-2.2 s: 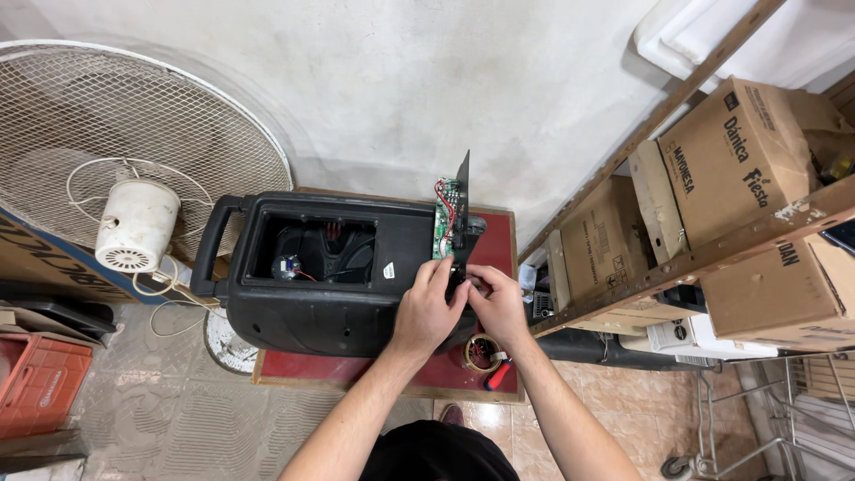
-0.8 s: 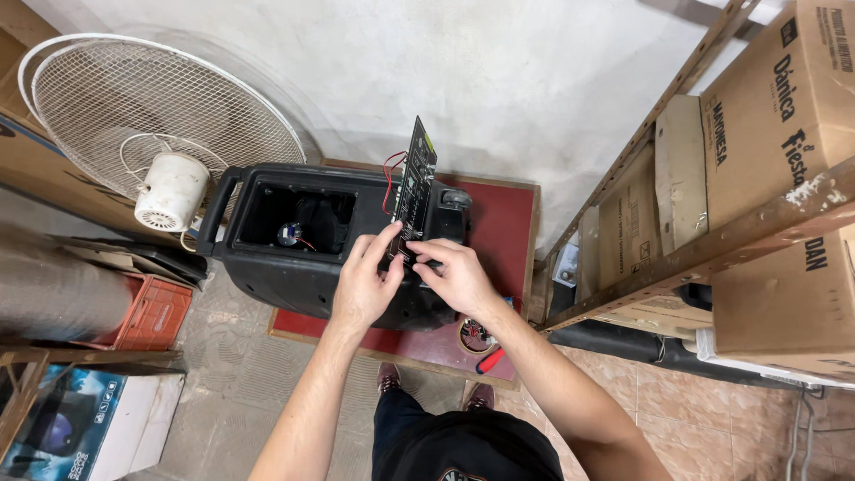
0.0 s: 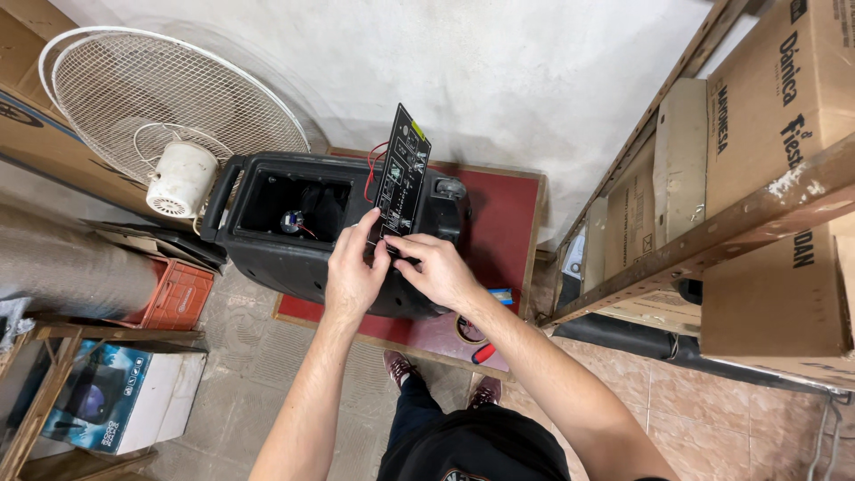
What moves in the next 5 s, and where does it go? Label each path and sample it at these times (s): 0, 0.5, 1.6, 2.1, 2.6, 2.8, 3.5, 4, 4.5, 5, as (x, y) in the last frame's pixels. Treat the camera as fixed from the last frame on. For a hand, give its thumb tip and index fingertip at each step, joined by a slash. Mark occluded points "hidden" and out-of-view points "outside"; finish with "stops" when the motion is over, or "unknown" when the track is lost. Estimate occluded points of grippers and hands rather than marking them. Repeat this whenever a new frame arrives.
left hand: (381, 242)/(379, 211) (388, 244)/(389, 214) stops
right hand: (398, 261)/(385, 236) (416, 256)/(406, 242) (482, 323)/(479, 309) (476, 361)/(477, 325) (484, 352)/(480, 324) (488, 350)/(484, 324) (474, 354)/(476, 327) (470, 343)/(477, 315) (465, 346)/(470, 316) (476, 347)/(471, 306)

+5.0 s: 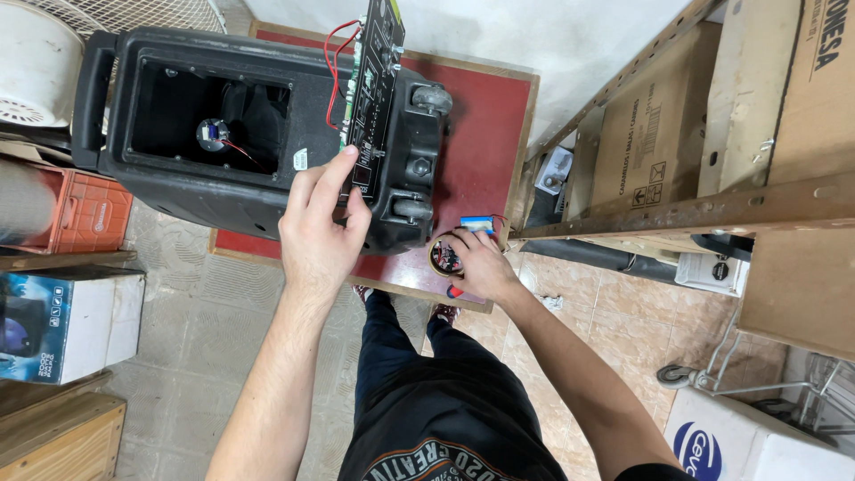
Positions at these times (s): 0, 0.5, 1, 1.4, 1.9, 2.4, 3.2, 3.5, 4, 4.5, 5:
red and blue screwdriver: (457, 290) (457, 290) (457, 290) (457, 290) (457, 290) (457, 290) hidden hidden (466, 280) (479, 286) (472, 252)
right hand: (450, 282)/(446, 239) (451, 276)/(456, 235) (449, 287)/(441, 244) (450, 291)/(441, 247) (451, 295)/(451, 261) (454, 291)/(454, 257) (444, 292)/(457, 267) (440, 294)/(463, 269) (478, 280)/(478, 276) (495, 282)/(481, 275) (465, 265)/(469, 256)

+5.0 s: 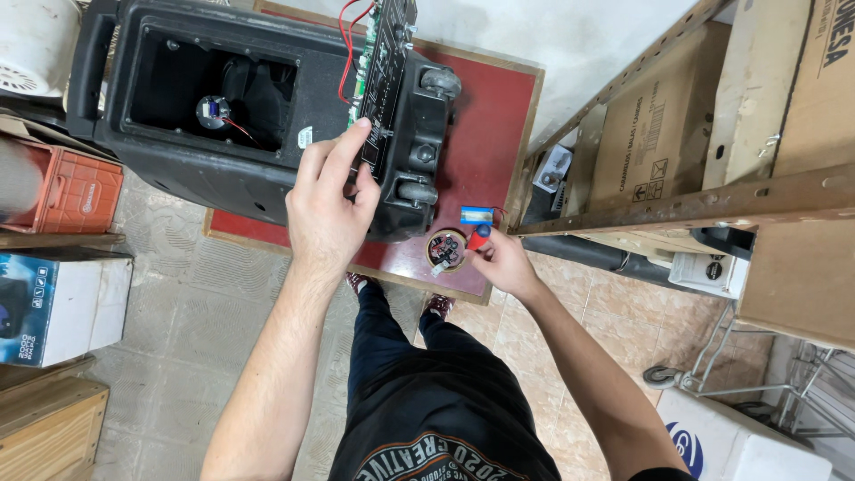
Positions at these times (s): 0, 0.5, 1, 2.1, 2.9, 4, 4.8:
black control panel with circuit board: (382, 73) (383, 75) (384, 73) (373, 70) (364, 70) (380, 61) (385, 60)
red and blue screwdriver: (476, 242) (467, 246) (475, 236) (486, 131) (500, 103) (506, 163) (483, 171)
left hand: (358, 166)/(366, 128) (361, 168)/(368, 128) (361, 168)/(368, 128) (380, 174)/(378, 129) (382, 167)/(381, 134) (372, 159)/(378, 130) (368, 163)/(374, 136)
right hand: (466, 256)/(470, 248) (459, 256)/(465, 248) (469, 248)/(469, 237) (463, 137)/(468, 120) (481, 108)/(488, 92) (486, 170)/(493, 159) (467, 175)/(471, 161)

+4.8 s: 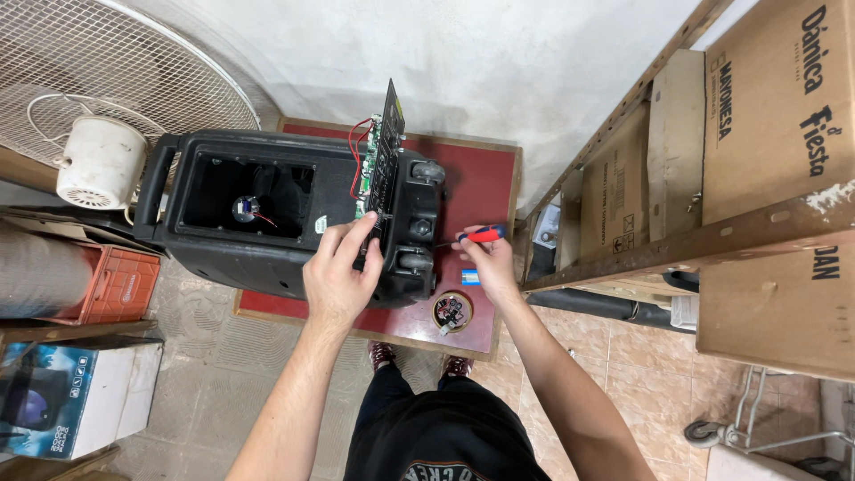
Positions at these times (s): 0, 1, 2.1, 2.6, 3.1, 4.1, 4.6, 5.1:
red and blue screwdriver: (474, 237) (474, 236) (493, 218) (481, 201) (474, 207) (508, 248) (498, 252) (477, 274)
right hand: (461, 241)/(464, 229) (459, 239)/(462, 228) (478, 222)/(480, 208) (463, 209)/(462, 189) (455, 215)/(455, 197) (491, 253)/(495, 243) (480, 259)/(481, 249) (466, 280)/(473, 267)

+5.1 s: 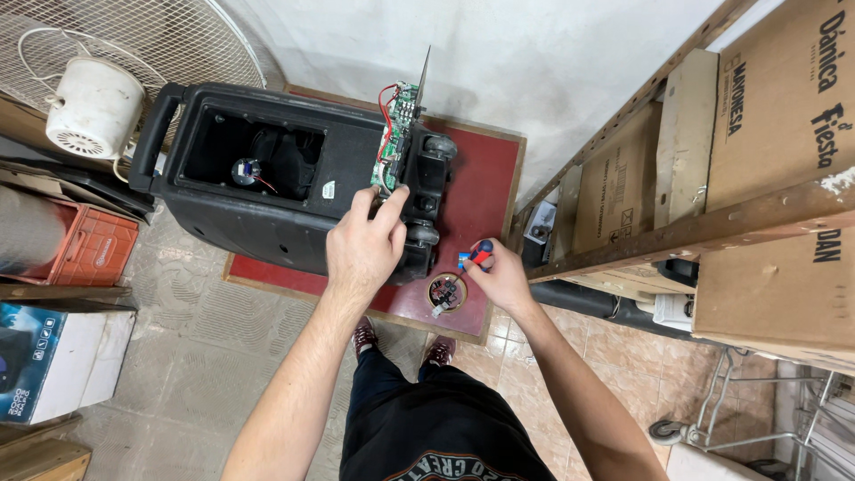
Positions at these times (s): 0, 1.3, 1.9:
black control panel with circuit board: (402, 131) (410, 165) (366, 154)
red and blue screwdriver: (477, 258) (470, 178) (441, 178)
left hand: (391, 215)/(406, 192) (383, 218)/(387, 213) (351, 219)/(361, 212)
right hand: (465, 263)/(473, 251) (447, 169)/(452, 166) (422, 178)/(439, 179)

